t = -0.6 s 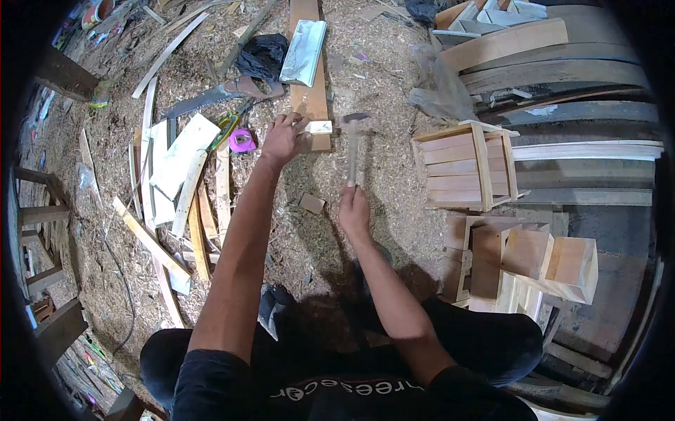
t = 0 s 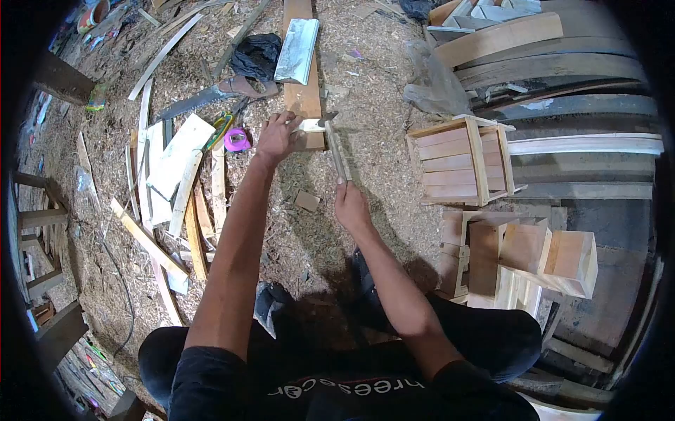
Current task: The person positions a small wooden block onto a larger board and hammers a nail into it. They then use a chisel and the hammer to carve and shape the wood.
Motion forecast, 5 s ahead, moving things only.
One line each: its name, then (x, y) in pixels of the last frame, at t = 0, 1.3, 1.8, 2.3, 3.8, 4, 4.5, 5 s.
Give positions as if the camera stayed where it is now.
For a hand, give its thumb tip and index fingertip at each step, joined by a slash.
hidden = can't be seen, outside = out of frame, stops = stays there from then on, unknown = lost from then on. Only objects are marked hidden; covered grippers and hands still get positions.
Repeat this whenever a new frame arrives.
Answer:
wooden-handled claw hammer: (336, 154) (344, 155) (341, 152) (344, 151) (339, 151) (344, 150) (336, 136) (336, 143)
right hand: (344, 180)/(345, 187) (361, 175)/(370, 170) (353, 177)/(360, 176) (346, 181)/(351, 187) (342, 186)/(348, 186) (347, 177)/(353, 181) (334, 155)/(340, 150) (318, 130)/(316, 117)

